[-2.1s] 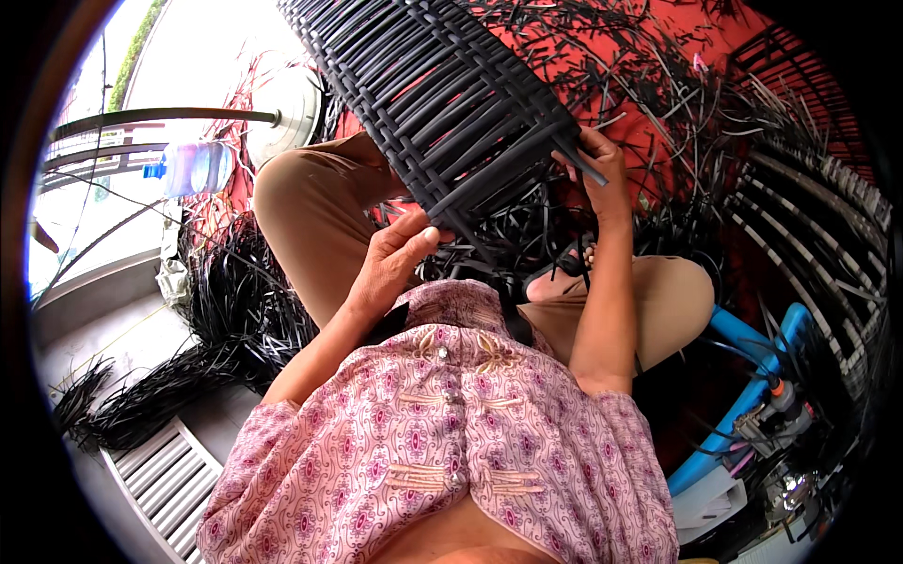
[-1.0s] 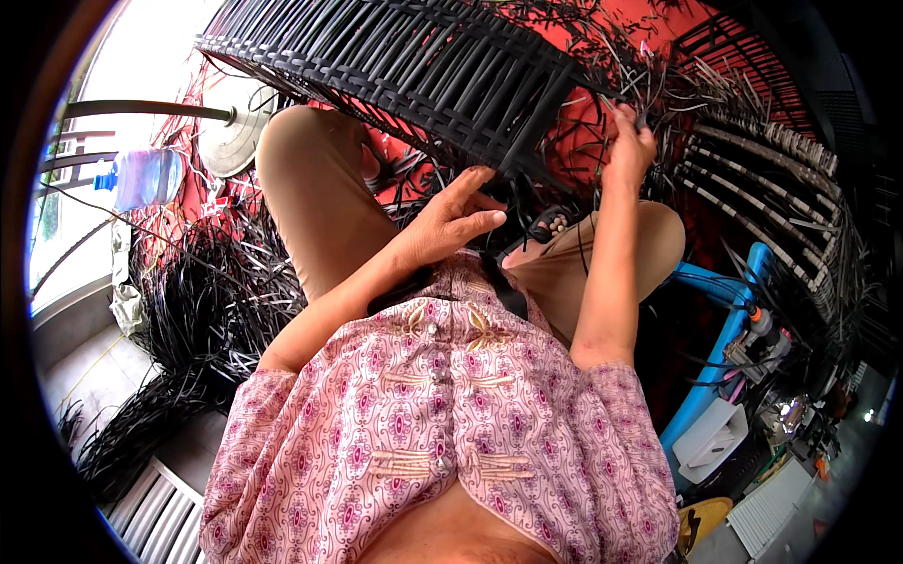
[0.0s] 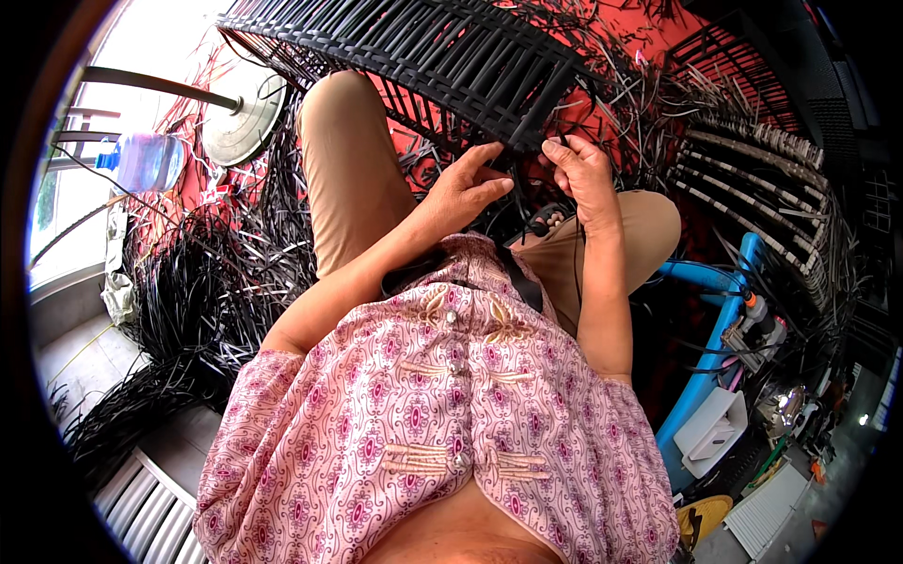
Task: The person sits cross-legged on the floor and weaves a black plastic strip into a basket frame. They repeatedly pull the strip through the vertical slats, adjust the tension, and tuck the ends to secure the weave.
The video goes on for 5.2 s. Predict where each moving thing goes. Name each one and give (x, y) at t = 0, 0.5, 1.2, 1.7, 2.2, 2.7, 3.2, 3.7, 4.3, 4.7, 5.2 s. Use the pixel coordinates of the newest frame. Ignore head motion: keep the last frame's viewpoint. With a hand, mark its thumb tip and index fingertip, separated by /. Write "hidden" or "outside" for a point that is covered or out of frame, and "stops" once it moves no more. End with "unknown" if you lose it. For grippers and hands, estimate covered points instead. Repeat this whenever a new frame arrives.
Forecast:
left hand: (508, 185)/(500, 149) (501, 175)/(497, 148) (488, 168)/(497, 148) (493, 169)/(498, 147) (499, 178)/(500, 146) (501, 174)/(501, 147) (496, 178)/(499, 150) (502, 195)/(501, 149) stops

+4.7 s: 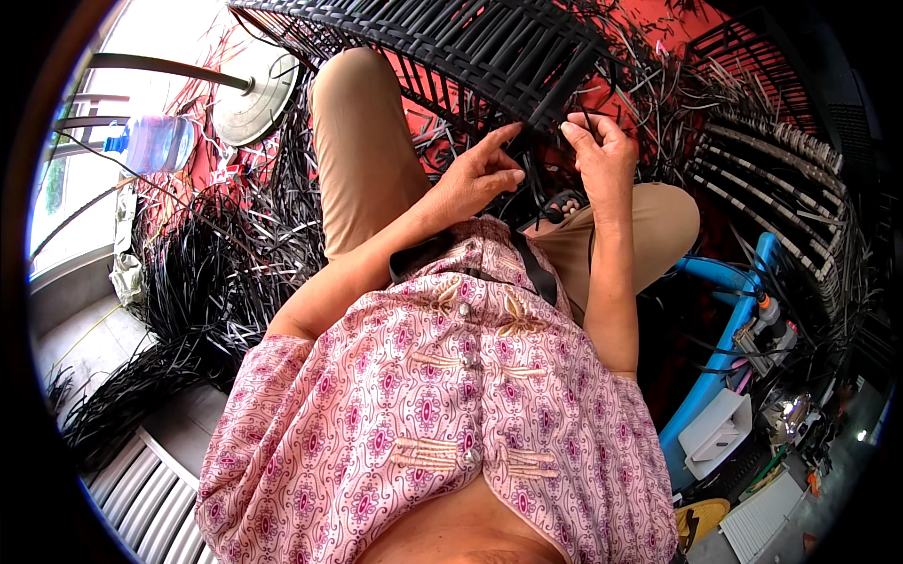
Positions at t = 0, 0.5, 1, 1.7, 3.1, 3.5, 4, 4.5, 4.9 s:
black woven basket frame: (430, 38) (431, 40) (431, 42) (436, 34) (434, 13) (433, 9) (433, 10) (419, 8) (415, 8)
long black plastic weaving strip: (587, 120) (586, 120) (585, 127) (595, 122) (574, 80) (592, 86) (610, 81) (573, 55) (599, 53)
right hand: (569, 124)/(572, 121) (568, 124)/(571, 121) (564, 133)/(570, 121) (564, 130)/(576, 115) (571, 90)/(576, 93) (570, 88)/(577, 99) (593, 76)/(592, 76) (594, 56)/(594, 45) (636, 51)/(640, 44)

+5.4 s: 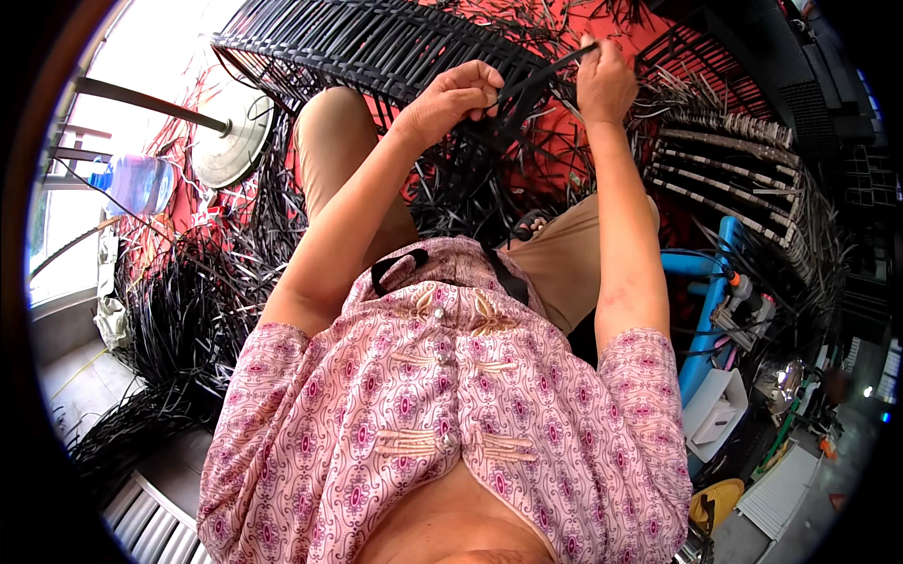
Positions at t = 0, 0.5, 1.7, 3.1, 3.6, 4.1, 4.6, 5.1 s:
long black plastic weaving strip: (557, 65) (584, 78) (624, 251) (562, 41) (689, 147) (711, 188) (543, 137) (540, 163)
left hand: (491, 97)/(499, 89) (491, 106)/(506, 98) (497, 112)/(504, 106) (501, 136)/(518, 134) (506, 142)/(518, 134) (493, 109)/(507, 94) (477, 83)/(484, 75) (479, 82)/(486, 73)
right hand: (587, 42)/(592, 46) (641, 75)/(647, 50) (667, 308)/(644, 288) (562, 58)/(568, 63) (815, 271)/(811, 276) (752, 196)/(747, 202) (536, 140)/(539, 133) (540, 169)/(554, 163)

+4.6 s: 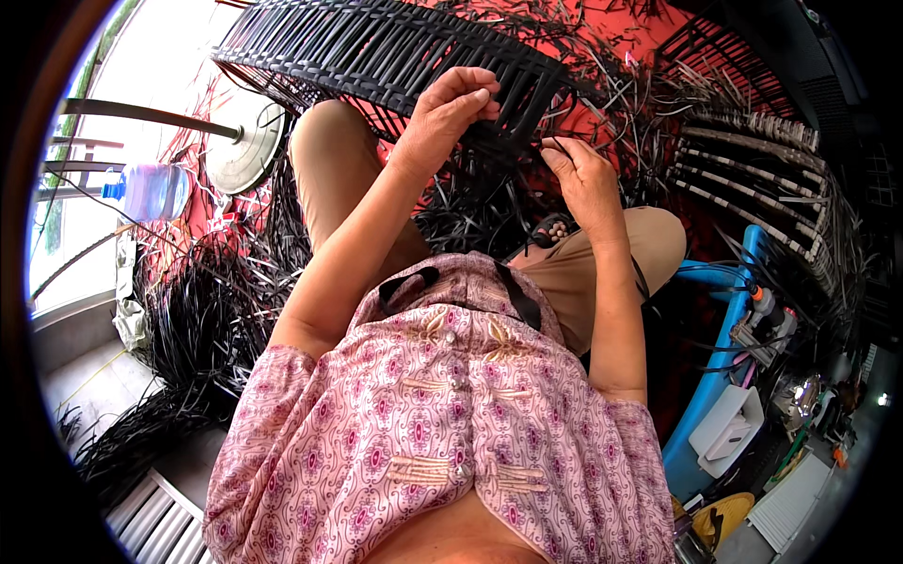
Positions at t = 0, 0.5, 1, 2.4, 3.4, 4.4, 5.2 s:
black woven basket frame: (392, 59) (392, 59) (392, 59) (401, 86) (405, 87) hidden (406, 87)
long black plastic weaving strip: (557, 147) (554, 176) (556, 181) (547, 159) (547, 159) stops
left hand: (483, 90)/(491, 80) (484, 89)/(492, 77) (479, 96)/(484, 88) (475, 170)/(482, 163) (477, 174)/(483, 162) unknown
right hand: (549, 150)/(553, 141) (554, 183)/(569, 176) (541, 188)/(544, 195) (557, 177)/(556, 183) stops

